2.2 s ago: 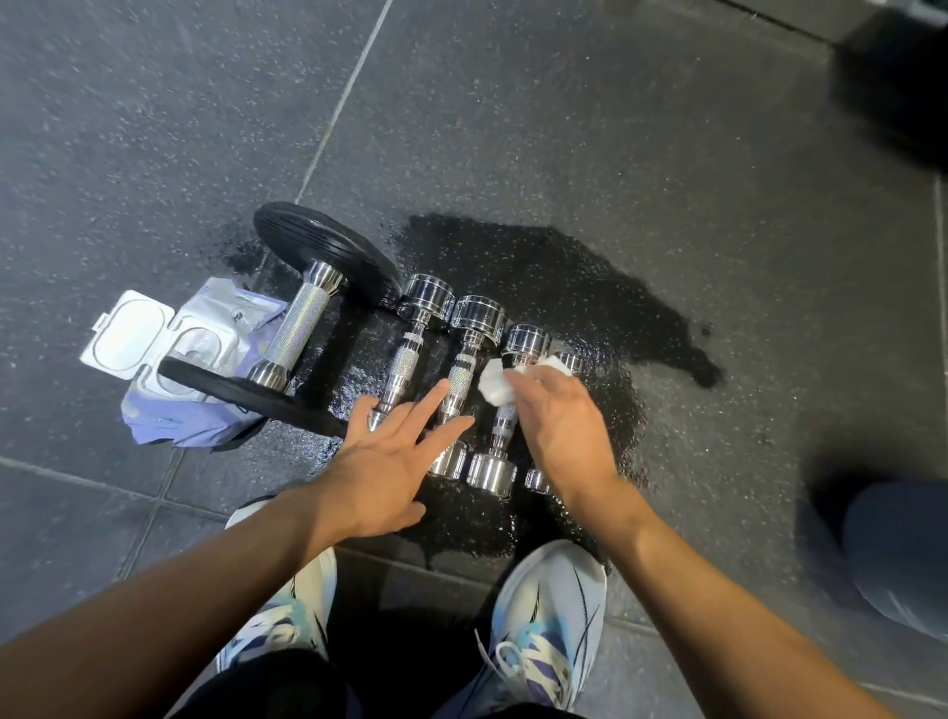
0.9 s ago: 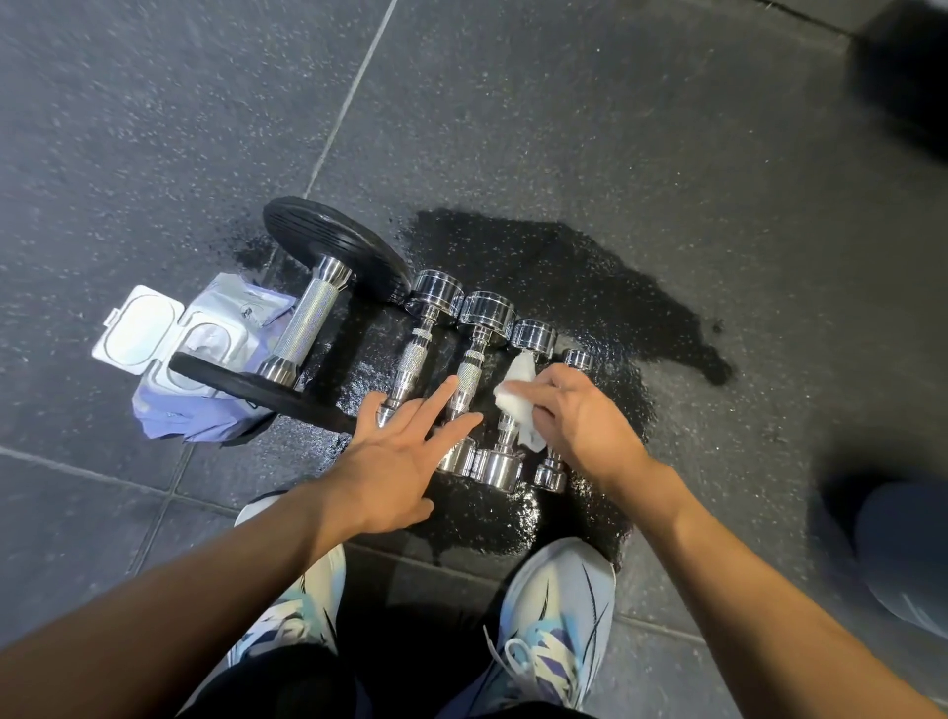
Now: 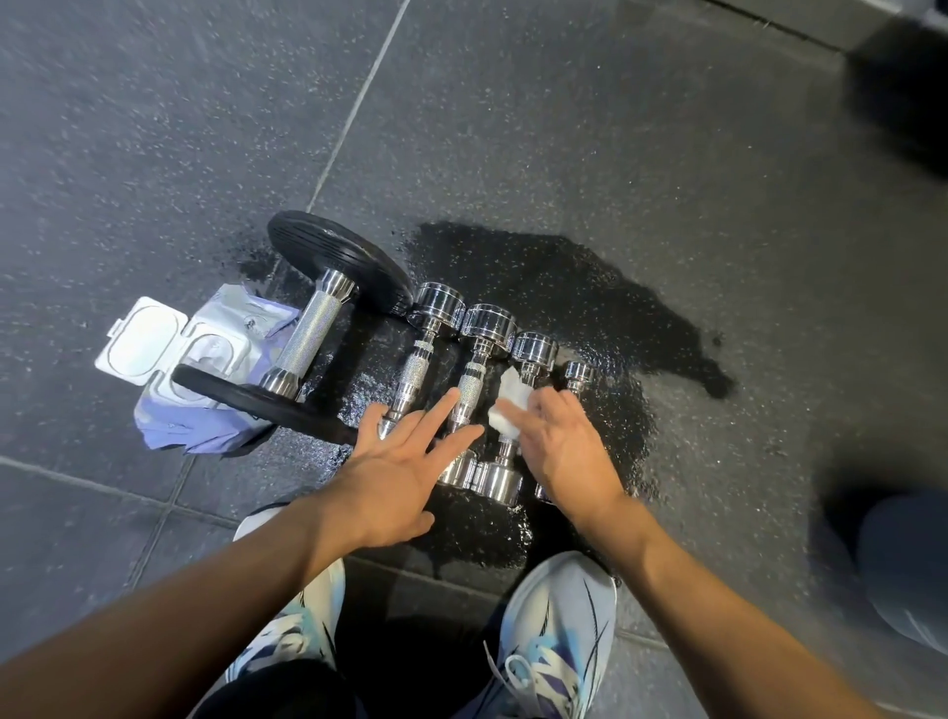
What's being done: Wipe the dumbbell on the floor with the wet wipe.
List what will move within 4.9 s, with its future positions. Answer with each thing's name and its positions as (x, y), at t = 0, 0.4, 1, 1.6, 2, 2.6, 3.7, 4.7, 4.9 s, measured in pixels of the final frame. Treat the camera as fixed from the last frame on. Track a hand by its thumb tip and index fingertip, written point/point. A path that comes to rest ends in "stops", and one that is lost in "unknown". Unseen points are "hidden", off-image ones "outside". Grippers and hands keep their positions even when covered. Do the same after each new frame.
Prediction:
white wet wipe: (511, 400) (518, 387) (515, 394) (518, 383) (523, 385) (527, 383) (535, 356) (500, 390) (490, 432)
left hand: (427, 508)/(475, 415) (425, 509)/(476, 416) (468, 487)/(481, 420) stops
right hand: (519, 433)/(498, 403) (531, 410)/(508, 373) (529, 418)/(504, 380) (533, 410)/(514, 378) (534, 405)/(517, 387) (543, 391)/(522, 368) (552, 360)/(548, 339) (529, 389)/(510, 378) (514, 439)/(493, 429)

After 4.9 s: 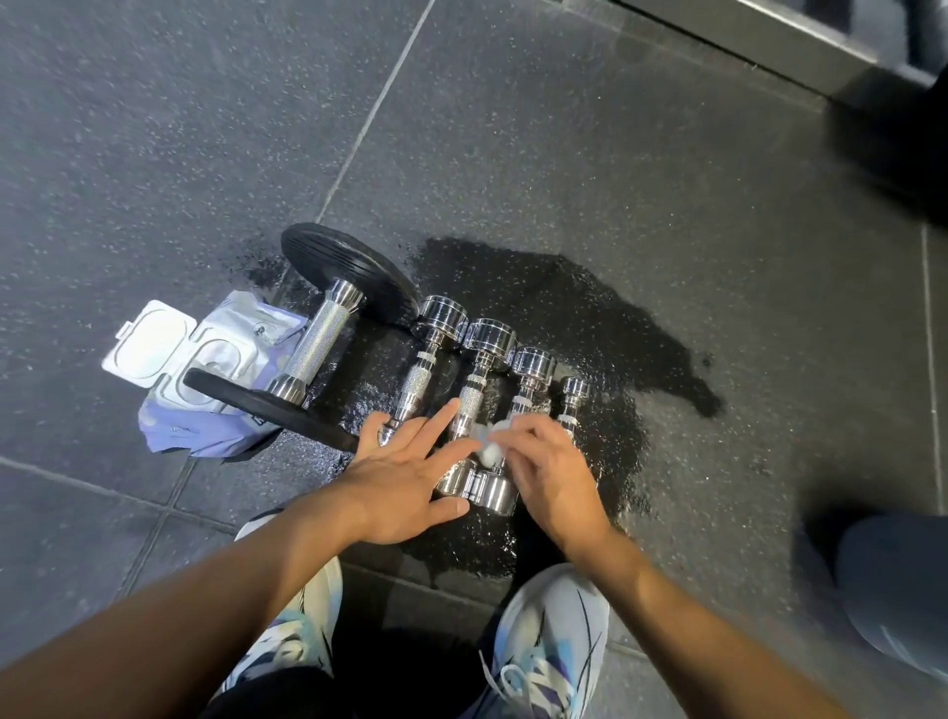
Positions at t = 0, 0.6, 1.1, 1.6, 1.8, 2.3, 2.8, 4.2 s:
white wet wipe: (490, 443) (491, 442) (498, 437) (493, 443) (506, 401) (512, 390) (508, 392) (508, 438)
right hand: (514, 451)/(494, 441) (509, 456)/(496, 452) (514, 456)/(501, 455) (502, 466)/(494, 463) (512, 417)/(505, 413) (515, 400)/(506, 398) (516, 403)/(507, 402) (531, 453)/(523, 443)

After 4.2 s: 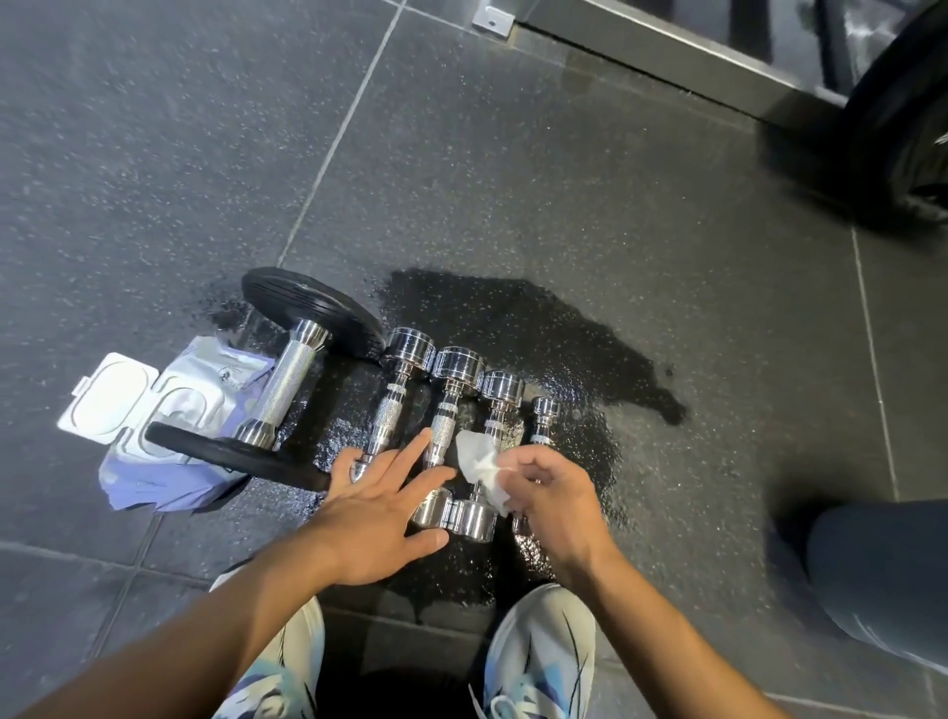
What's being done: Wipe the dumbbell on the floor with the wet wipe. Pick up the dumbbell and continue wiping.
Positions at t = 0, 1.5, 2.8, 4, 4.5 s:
white wet wipe: (481, 464) (472, 476) (429, 398) (399, 408) outside
smallest chrome dumbbell: (536, 460) hidden (540, 400) (397, 414) hidden
left hand: (444, 526)/(452, 463) (430, 377)/(442, 417) (380, 358)/(438, 356) (403, 336)/(463, 351) unknown
right hand: (505, 477)/(496, 467) (538, 404)/(518, 425) (516, 402)/(557, 438) (389, 439)/(432, 462) unknown

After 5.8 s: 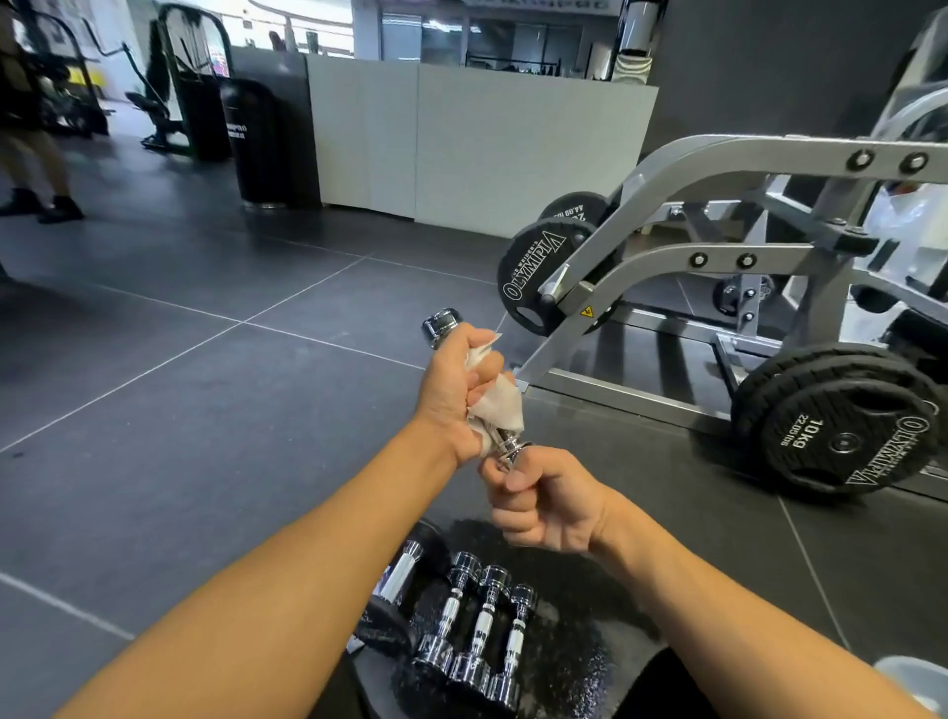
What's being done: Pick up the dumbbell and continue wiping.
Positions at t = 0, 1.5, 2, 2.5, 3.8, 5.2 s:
white wet wipe: (496, 400) (465, 381) (468, 419) (459, 402) (464, 398) (472, 402)
smallest chrome dumbbell: (477, 390) (499, 422) (497, 451) (496, 436) (510, 398) (477, 380)
left hand: (496, 341)/(461, 377) (457, 336)/(479, 377) (465, 381)/(469, 433) (452, 381)/(467, 405) (441, 362)/(480, 345) (472, 331)/(486, 362)
right hand: (493, 489)/(511, 476) (531, 491)/(557, 493) (538, 493)/(556, 472) (526, 487)/(554, 483) (525, 449)/(546, 452) (487, 447)/(508, 447)

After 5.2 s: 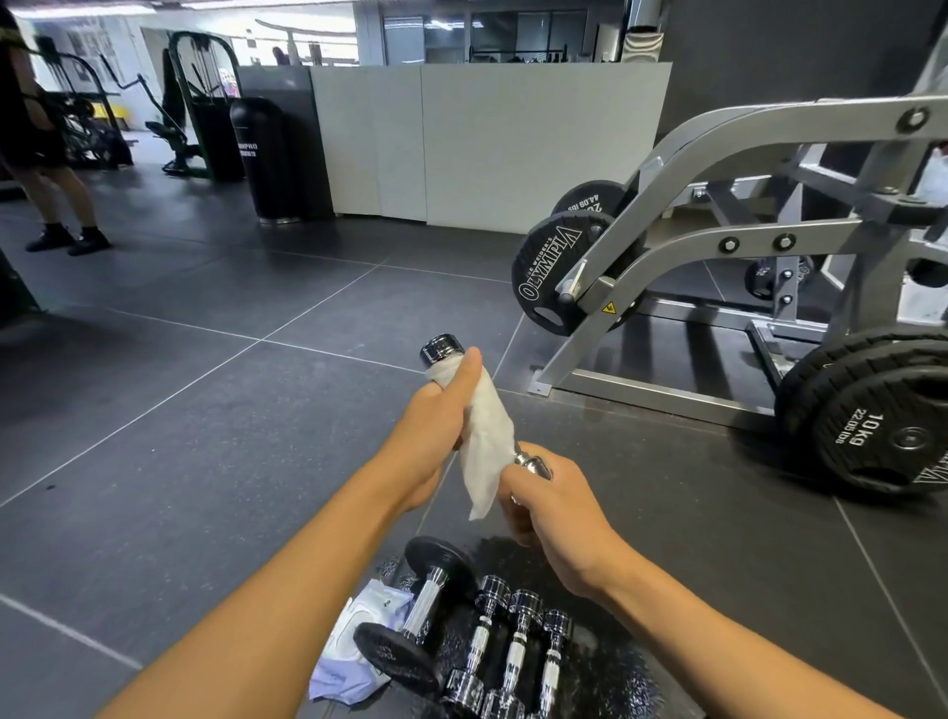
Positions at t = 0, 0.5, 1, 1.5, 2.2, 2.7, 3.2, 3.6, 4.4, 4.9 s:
white wet wipe: (483, 433) (477, 432) (480, 406) (466, 439) (461, 445) (468, 443) (473, 433) (490, 443) (518, 466) (484, 526)
smallest chrome dumbbell: (486, 411) (491, 408) (485, 407) (467, 427) (463, 419) (462, 420) (467, 415) (478, 413) (537, 453) (560, 460)
left hand: (478, 355)/(497, 386) (454, 398)/(480, 388) (468, 376)/(499, 376) (475, 358)/(480, 391) (478, 358)/(466, 386) (475, 354)/(468, 386) (484, 364)/(488, 392) (515, 389)/(518, 413) (539, 492)/(531, 499) (560, 530)/(537, 546)
right hand: (500, 493)/(525, 490) (505, 473)/(537, 478) (486, 472)/(512, 477) (477, 509)/(503, 507) (484, 500)/(515, 489) (495, 508)/(519, 502) (481, 481)/(513, 437) (481, 486)/(515, 428) (500, 423)/(495, 415) (566, 373)/(513, 384)

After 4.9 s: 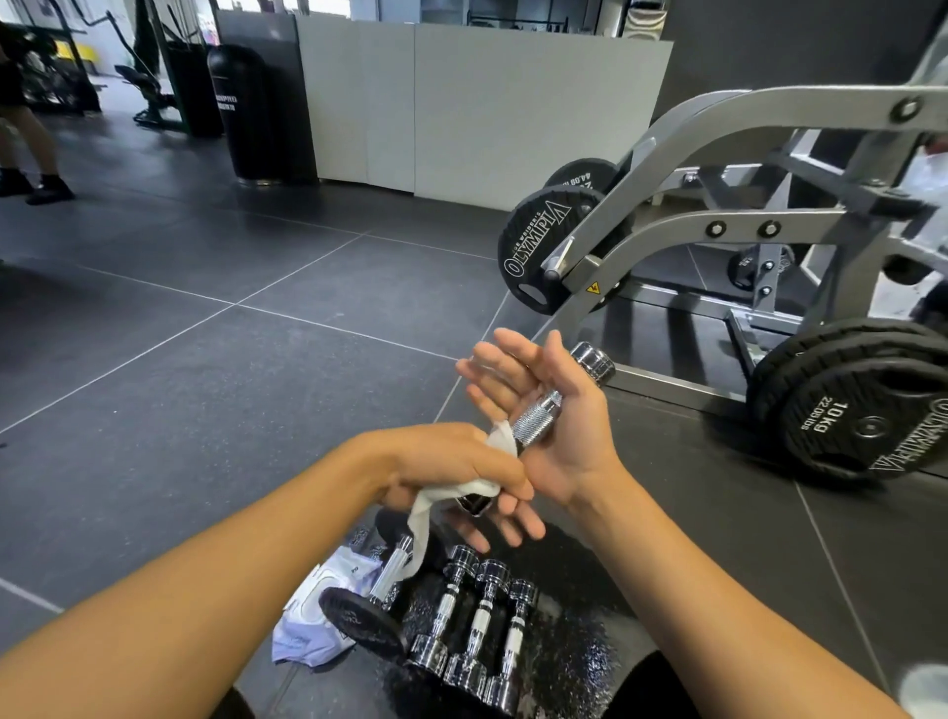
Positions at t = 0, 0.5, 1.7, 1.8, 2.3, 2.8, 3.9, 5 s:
white wet wipe: (452, 488) (476, 488) (512, 441) (510, 433) (512, 457) (520, 480) (515, 544) (528, 491)
smallest chrome dumbbell: (533, 424) (581, 408) (609, 415) (611, 416) (608, 418) (599, 418) (565, 429) (603, 410)
left hand: (529, 494)/(505, 509) (574, 412)/(576, 483) (491, 439)/(518, 434) (482, 447)/(511, 431) (512, 448)/(543, 435) (539, 430)/(545, 428) (551, 502)/(555, 522) (585, 459)/(578, 470)
right hand: (544, 336)/(489, 345) (617, 326)/(554, 323) (645, 345)/(595, 338) (646, 347)/(597, 341) (638, 347)/(590, 344) (630, 346)/(579, 343) (578, 339)/(532, 364) (634, 331)/(593, 357)

